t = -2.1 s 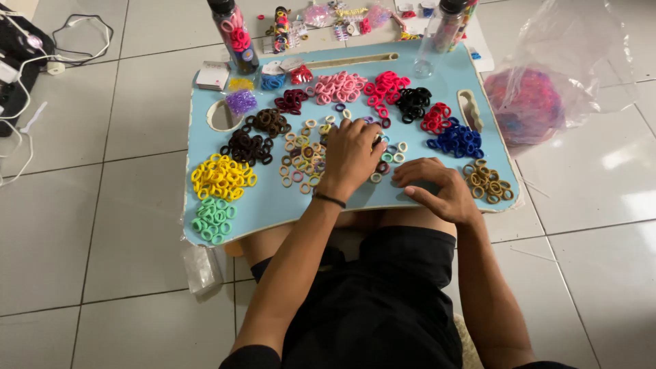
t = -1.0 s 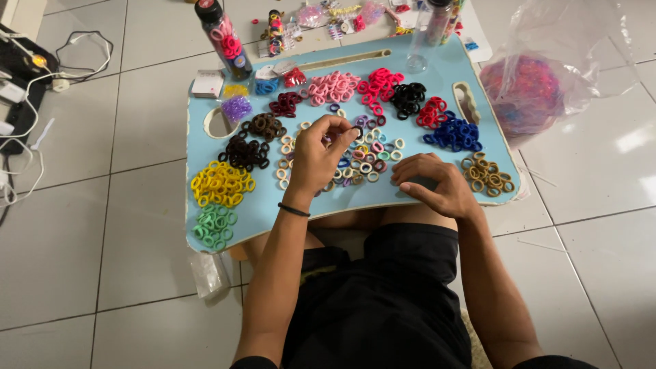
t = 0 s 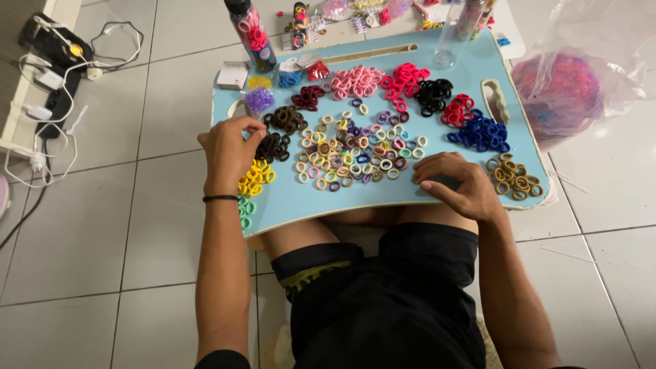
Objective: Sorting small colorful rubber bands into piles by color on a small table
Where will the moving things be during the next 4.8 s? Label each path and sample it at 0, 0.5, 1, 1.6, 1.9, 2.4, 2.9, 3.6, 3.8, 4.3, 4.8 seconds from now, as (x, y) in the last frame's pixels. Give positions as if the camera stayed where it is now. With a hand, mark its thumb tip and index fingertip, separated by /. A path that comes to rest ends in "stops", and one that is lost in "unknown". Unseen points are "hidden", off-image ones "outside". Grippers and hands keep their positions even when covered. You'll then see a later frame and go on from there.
left hand: (265, 134)/(266, 132) (262, 140)/(258, 134) (299, 158)/(300, 153) (304, 160)/(309, 149) (301, 154)/(305, 145) (294, 153)/(303, 148) (298, 156)/(306, 151) (302, 158)/(309, 152) stops

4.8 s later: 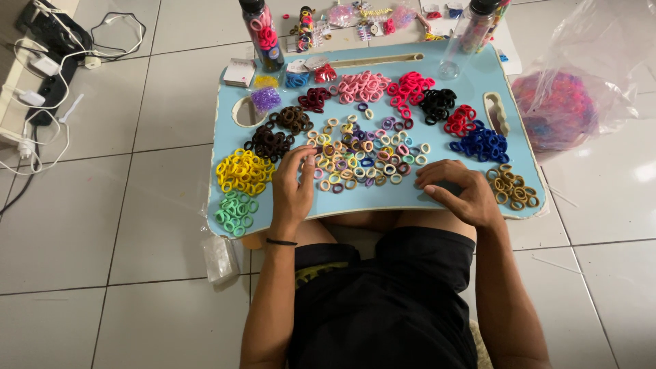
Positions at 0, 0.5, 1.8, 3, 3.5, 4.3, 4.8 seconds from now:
left hand: (310, 158)/(317, 153) (312, 169)/(320, 153) (316, 166)/(321, 156) (318, 165)/(321, 155) (318, 165)/(321, 156) (318, 165)/(321, 156) (319, 171)/(325, 158)

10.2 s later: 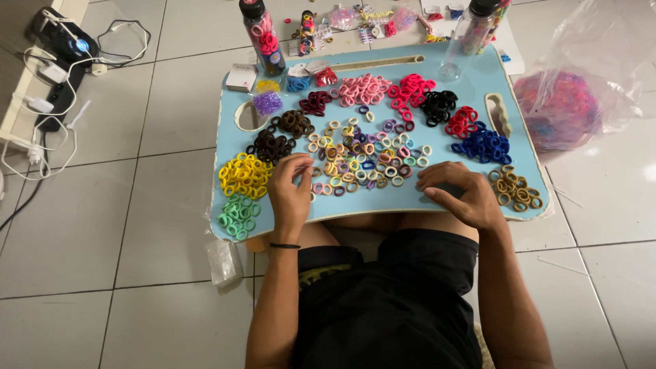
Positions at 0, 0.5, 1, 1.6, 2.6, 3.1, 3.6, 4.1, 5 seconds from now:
navy blue rubber band: (368, 164) (368, 164) (368, 164) (368, 164) (374, 166) (446, 167) (471, 159) hidden hidden
navy blue rubber band: hidden hidden hidden hidden hidden hidden hidden (394, 177) (440, 170)
left hand: (309, 169)/(311, 162) (296, 163)/(295, 156) (324, 177)/(331, 161) (374, 168)/(368, 164) (374, 169)/(367, 168) (445, 169)/(440, 163) (396, 174)/(394, 170) (380, 170)/(374, 166) (440, 174)/(430, 174)
right hand: (424, 190)/(422, 190) (425, 189)/(421, 189) (426, 191)/(422, 190) (426, 192)/(423, 190) (426, 190)/(424, 189) (438, 175)/(438, 171) (458, 157)/(464, 166) (458, 159)/(461, 168) (440, 179)/(446, 158)

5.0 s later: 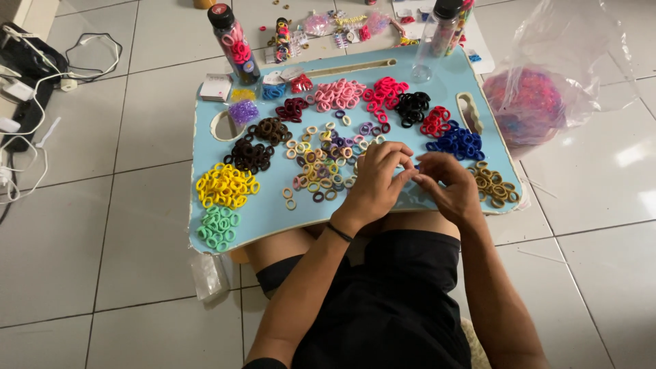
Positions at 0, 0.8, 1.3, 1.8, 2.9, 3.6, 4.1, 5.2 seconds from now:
navy blue rubber band: (417, 168) (433, 148) stops
left hand: (417, 171)/(408, 172) (386, 171)/(389, 163) (312, 171)/(306, 151) (315, 178)/(306, 157) (292, 175)/(299, 159) (293, 175)/(301, 160) (292, 174)/(301, 160) (318, 183)/(314, 166)
right hand: (418, 176)/(422, 156) (432, 156)/(439, 145) (388, 182)/(394, 150) (359, 170)/(366, 135) unknown

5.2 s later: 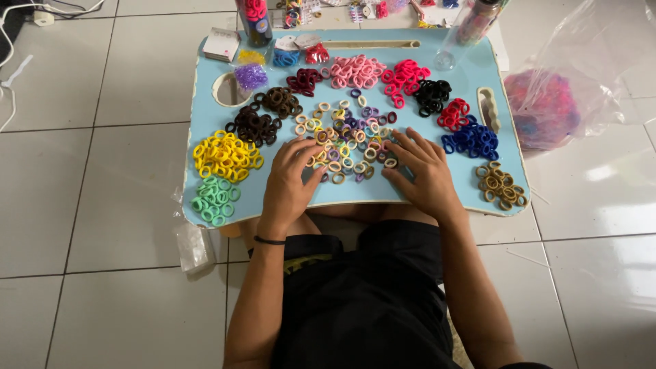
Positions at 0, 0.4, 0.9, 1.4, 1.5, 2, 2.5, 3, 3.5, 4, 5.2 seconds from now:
mint green rubber band: hidden hidden hidden hidden hidden hidden hidden hidden (335, 142) (210, 175) hidden
left hand: (325, 168)/(322, 149) (323, 168)/(322, 151) (324, 168)/(323, 151) (324, 169)/(323, 152) (324, 169)/(323, 152) (325, 169)/(324, 151) (322, 167)/(322, 151) (309, 160)/(315, 145) (341, 142)/(336, 140) (212, 174)/(210, 171) (297, 181)/(292, 167)
right hand: (382, 171)/(388, 144) (389, 166)/(388, 148) (402, 159)/(395, 153) (379, 175)/(384, 141) (382, 171)/(382, 143) (389, 162)/(382, 147) (389, 161)/(381, 147) (389, 161)/(383, 146) (389, 162)/(383, 147) stops

